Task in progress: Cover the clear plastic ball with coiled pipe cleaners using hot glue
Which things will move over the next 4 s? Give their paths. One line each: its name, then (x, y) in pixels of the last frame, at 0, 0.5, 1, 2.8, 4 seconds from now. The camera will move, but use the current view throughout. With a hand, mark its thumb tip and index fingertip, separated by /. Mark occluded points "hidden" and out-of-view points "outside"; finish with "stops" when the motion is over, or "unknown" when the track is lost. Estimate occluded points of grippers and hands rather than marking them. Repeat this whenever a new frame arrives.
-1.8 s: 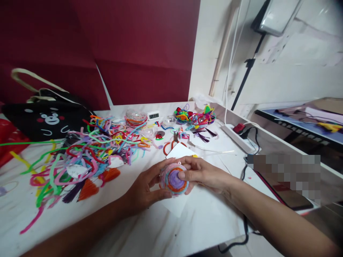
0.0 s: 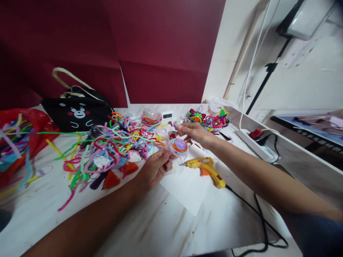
clear plastic ball with purple and orange pipe cleaner coils: (177, 148) (183, 165) (184, 166) (182, 162) (177, 149)
short red pipe cleaner: hidden hidden (149, 120) (171, 115) (203, 157)
left hand: (174, 152)/(173, 156) (172, 164)/(173, 170) (172, 165)/(172, 172) (171, 161)/(174, 162) (172, 155)/(171, 153)
right hand: (173, 128)/(176, 135) (144, 145)/(144, 143) (151, 129)/(147, 127) (165, 117)/(176, 118) (201, 158)/(206, 162)

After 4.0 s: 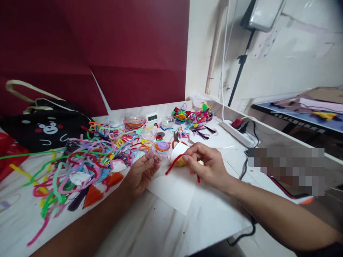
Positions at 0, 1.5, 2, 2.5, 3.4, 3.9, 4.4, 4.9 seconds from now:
short red pipe cleaner: (183, 156) hidden (185, 155) (185, 160) hidden hidden (210, 200) (182, 155)

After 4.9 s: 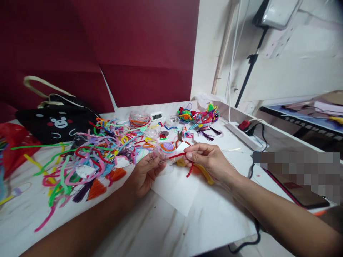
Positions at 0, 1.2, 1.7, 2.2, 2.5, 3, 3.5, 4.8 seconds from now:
clear plastic ball with purple and orange pipe cleaner coils: (166, 151) (167, 152) (169, 154) (171, 158) (170, 158) (171, 158) (178, 160) (175, 161)
short red pipe cleaner: (185, 154) (185, 156) (182, 176) (180, 179) (180, 180) (181, 184) (188, 169) (185, 190)
left hand: (165, 158)/(159, 155) (156, 155)/(157, 153) (168, 159)/(165, 156) (175, 170)/(170, 163) (176, 171)/(168, 167) (176, 174)/(170, 173) (171, 180)/(173, 167) (177, 174)/(170, 174)
right hand: (184, 155)/(186, 153) (185, 155)/(186, 151) (169, 167)/(178, 154) (167, 166)/(175, 163) (169, 166)/(174, 162) (167, 171)/(170, 163) (167, 180)/(175, 155) (167, 179)/(172, 165)

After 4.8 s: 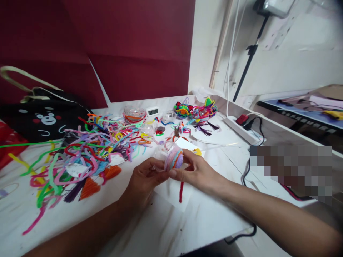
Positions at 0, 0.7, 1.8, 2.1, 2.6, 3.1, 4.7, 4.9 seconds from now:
clear plastic ball with purple and orange pipe cleaner coils: (171, 158) (177, 161) (161, 156) (160, 154) (159, 154) (159, 154) hidden (162, 160)
short red pipe cleaner: (182, 187) (185, 170) (185, 175) (180, 159) (178, 160) (180, 169) (174, 175) (174, 175)
left hand: (173, 171)/(165, 170) (167, 167)/(166, 165) (165, 163)/(154, 138) (166, 165)/(152, 139) (167, 165)/(153, 138) (169, 166)/(154, 142) unknown
right hand: (163, 176)/(168, 162) (173, 179)/(172, 143) (171, 164)/(178, 162) (179, 148)/(184, 160) (180, 160)/(176, 157) (169, 173)/(175, 172) (173, 175)/(174, 179) (173, 175)/(174, 179)

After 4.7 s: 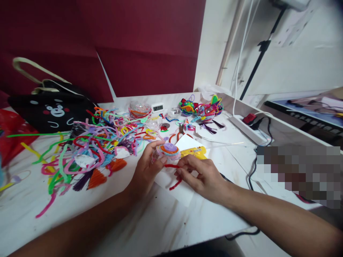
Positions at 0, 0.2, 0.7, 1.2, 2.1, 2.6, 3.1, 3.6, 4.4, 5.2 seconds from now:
clear plastic ball with purple and orange pipe cleaner coils: hidden (167, 154) (167, 155) (168, 155) (169, 154) (162, 149) (161, 148) (159, 147) (159, 147) (157, 146)
short red pipe cleaner: (178, 170) (178, 170) (177, 170) (179, 170) (185, 165) (185, 164) (186, 178) stops
yellow hot glue gun: (195, 153) (195, 153) (195, 153) (195, 153) (195, 153) (195, 153) (195, 153) (195, 153) (199, 107) (188, 136)
right hand: (179, 169)/(180, 173) (179, 170)/(180, 174) (178, 171)/(180, 175) (178, 172)/(180, 174) (185, 166)/(181, 168) (185, 166)/(180, 167) (197, 156)/(199, 160) (204, 165)/(211, 167) (204, 131)/(213, 132) unknown

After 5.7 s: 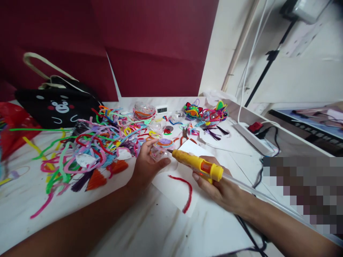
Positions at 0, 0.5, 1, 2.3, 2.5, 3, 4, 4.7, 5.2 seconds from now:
yellow hot glue gun: (199, 166) (197, 169) (199, 167) (197, 169) (198, 168) (197, 169) (199, 167) (201, 163) (206, 150)
left hand: (172, 158)/(158, 141) (173, 159)/(158, 141) (172, 158)/(156, 141) (172, 160)/(156, 141) (173, 159)/(156, 141) (173, 160)/(157, 142) (170, 157)/(155, 141) (167, 154)/(155, 140) (162, 150)/(151, 138)
right hand: (196, 175)/(191, 172) (196, 178)/(189, 171) (198, 177)/(193, 170) (197, 179)/(192, 172) (197, 177)/(193, 170) (198, 179)/(192, 173) (197, 177)/(192, 169) (199, 174)/(195, 170) (194, 159)/(198, 168)

